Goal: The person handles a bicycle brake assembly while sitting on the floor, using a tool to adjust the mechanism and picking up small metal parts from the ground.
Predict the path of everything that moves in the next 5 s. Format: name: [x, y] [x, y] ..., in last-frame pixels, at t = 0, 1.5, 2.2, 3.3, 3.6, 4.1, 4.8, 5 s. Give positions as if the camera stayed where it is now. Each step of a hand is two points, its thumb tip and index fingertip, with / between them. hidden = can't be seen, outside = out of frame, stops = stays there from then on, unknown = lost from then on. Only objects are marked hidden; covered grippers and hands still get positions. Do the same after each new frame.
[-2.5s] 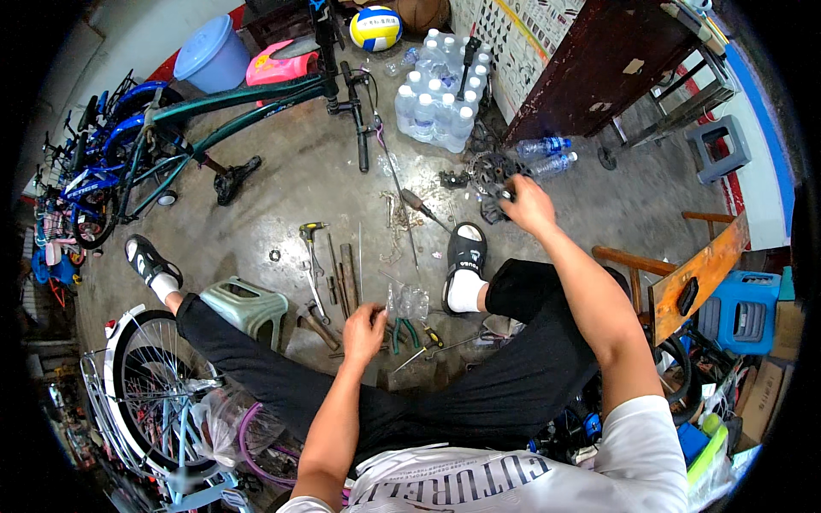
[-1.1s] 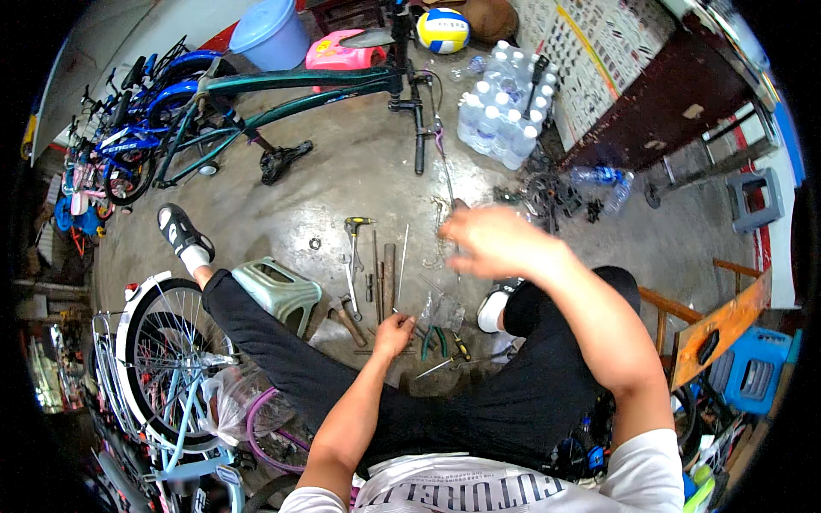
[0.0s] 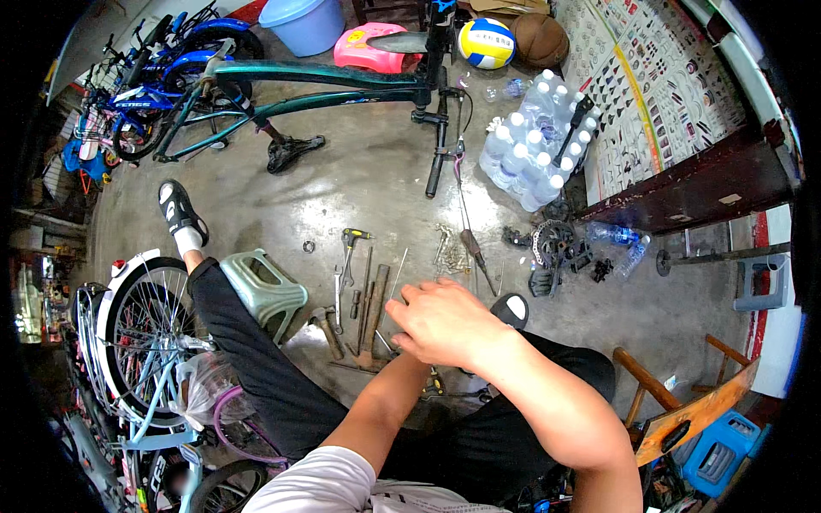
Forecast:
thin black brake cable: [462, 205] [542, 116] [527, 147] stops
left hand: [460, 308]/[456, 302] [579, 171]/[580, 151] [514, 259]/[518, 249] [404, 355]/[402, 354] [412, 351]/[410, 349] stops
right hand: [401, 338]/[405, 311] [469, 224]/[474, 193] [398, 308]/[401, 293] [448, 290]/[449, 261] [456, 274]/[459, 250] [435, 277]/[438, 251] stops

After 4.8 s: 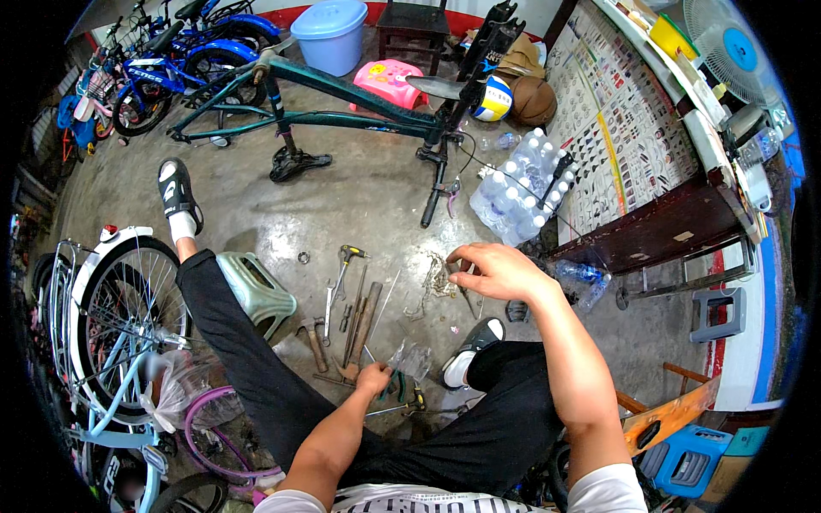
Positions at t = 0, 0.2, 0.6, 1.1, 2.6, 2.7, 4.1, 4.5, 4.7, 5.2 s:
wooden-handled screwdriver: [463, 291] [463, 291] [463, 291] [463, 291] [463, 291] [463, 291] [463, 291] [458, 283] [455, 281] [486, 244]
left hand: [389, 369]/[385, 369] [390, 367]/[385, 368] [367, 356]/[354, 354] [355, 353]/[351, 350] [356, 335]/[357, 326] [350, 334]/[349, 326] [439, 297]/[432, 295] [467, 308]/[456, 311] [465, 299]/[455, 305] [470, 275]/[463, 276]
right hand: [455, 280]/[454, 262] [455, 279]/[453, 259] [460, 280]/[459, 262] [455, 278]/[450, 260] [466, 262]/[467, 245] [478, 249]/[482, 236] [460, 348]/[462, 340] [478, 331]/[478, 323] [483, 331]/[479, 321] [518, 285]/[529, 276]

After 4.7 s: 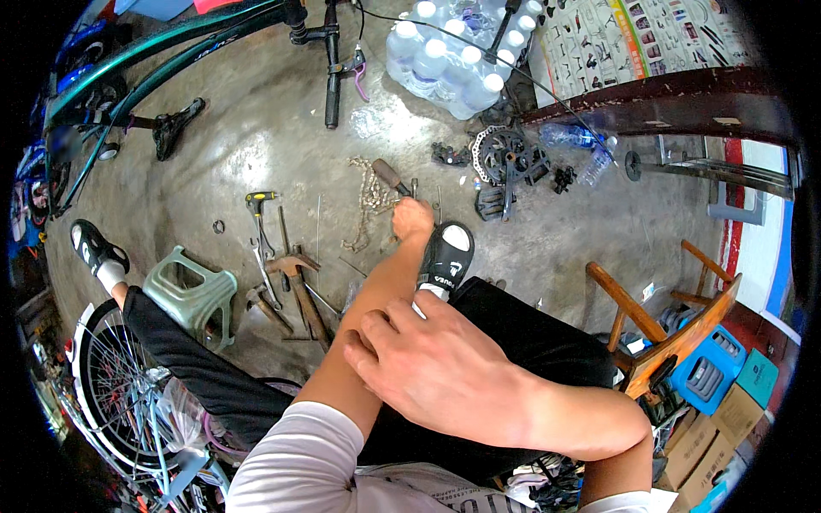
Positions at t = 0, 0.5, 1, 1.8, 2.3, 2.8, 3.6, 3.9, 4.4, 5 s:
wooden-handled screwdriver: [398, 185] [385, 167] [637, 96] [466, 229] [446, 202] [521, 399] hidden hidden hidden hidden
slim metal-shaft screwdriver: [326, 303] hidden hidden [268, 278] hidden hidden [337, 311] stops
left hand: [421, 199]/[411, 207] [387, 211]/[379, 210] [350, 305]/[345, 287] [282, 326]/[282, 316] [296, 334]/[298, 325] [290, 313]/[292, 307] [317, 301]/[319, 296] [323, 291]/[328, 286] [303, 300]/[311, 296] [284, 311]/[290, 304]
right hand: [386, 366]/[379, 344] [449, 255]/[476, 216] [586, 113]/[588, 94] [452, 236]/[461, 238] [436, 215]/[446, 219] [508, 390]/[500, 397] [534, 337]/[540, 329] [588, 304]/[597, 279] [303, 10]/outside outside

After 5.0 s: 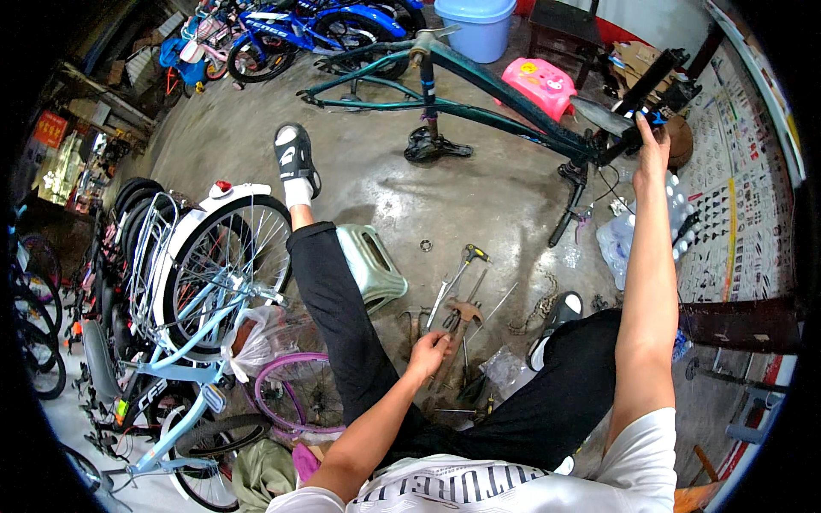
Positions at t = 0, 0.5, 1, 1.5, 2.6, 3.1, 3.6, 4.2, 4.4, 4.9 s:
teal bicycle frame with fork and handlebar: [494, 103] [496, 99] [494, 121] [494, 144] [492, 149] [492, 143] [488, 143] [492, 141] stops
left hand: [446, 338]/[448, 336] [455, 333]/[458, 335] [464, 340]/[464, 343] [467, 352]/[466, 357] [470, 353]/[464, 353] [466, 354]/[460, 350] [467, 357]/[462, 353] [467, 359]/[462, 355] [466, 359]/[461, 355] [474, 358]/[470, 354]
right hand: [636, 115]/[658, 124] [638, 103]/[652, 107] [635, 125]/[645, 122] [621, 199]/[628, 195] [633, 193]/[630, 195] [632, 191]/[627, 196] [631, 192]/[627, 194] [632, 192]/[625, 198] [631, 193]/[625, 196] [623, 240]/[640, 208]

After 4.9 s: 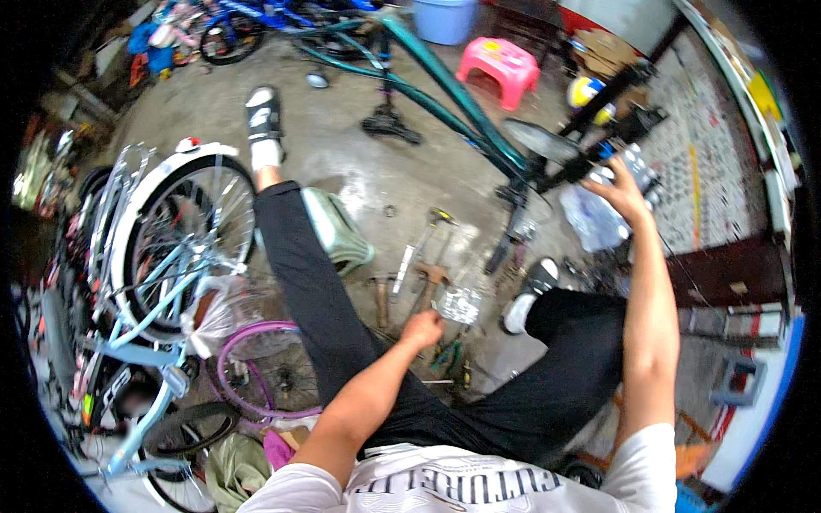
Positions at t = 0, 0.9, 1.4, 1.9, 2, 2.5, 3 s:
teal bicycle frame with fork and handlebar: [452, 105] [437, 99] [442, 112] [457, 129] [462, 136] [489, 154] [470, 128]
left hand: [442, 322]/[437, 320] [444, 320]/[439, 318] [429, 282]/[424, 281] [394, 284]/[395, 271] [395, 285]/[394, 273] [427, 308]/[422, 304] [452, 337]/[441, 336]
right hand: [583, 184]/[597, 157] [613, 107]/[616, 101] [614, 109]/[609, 104] [620, 112]/[613, 118] [619, 111]/[610, 117] [624, 107]/[614, 108] [617, 110]/[611, 113]

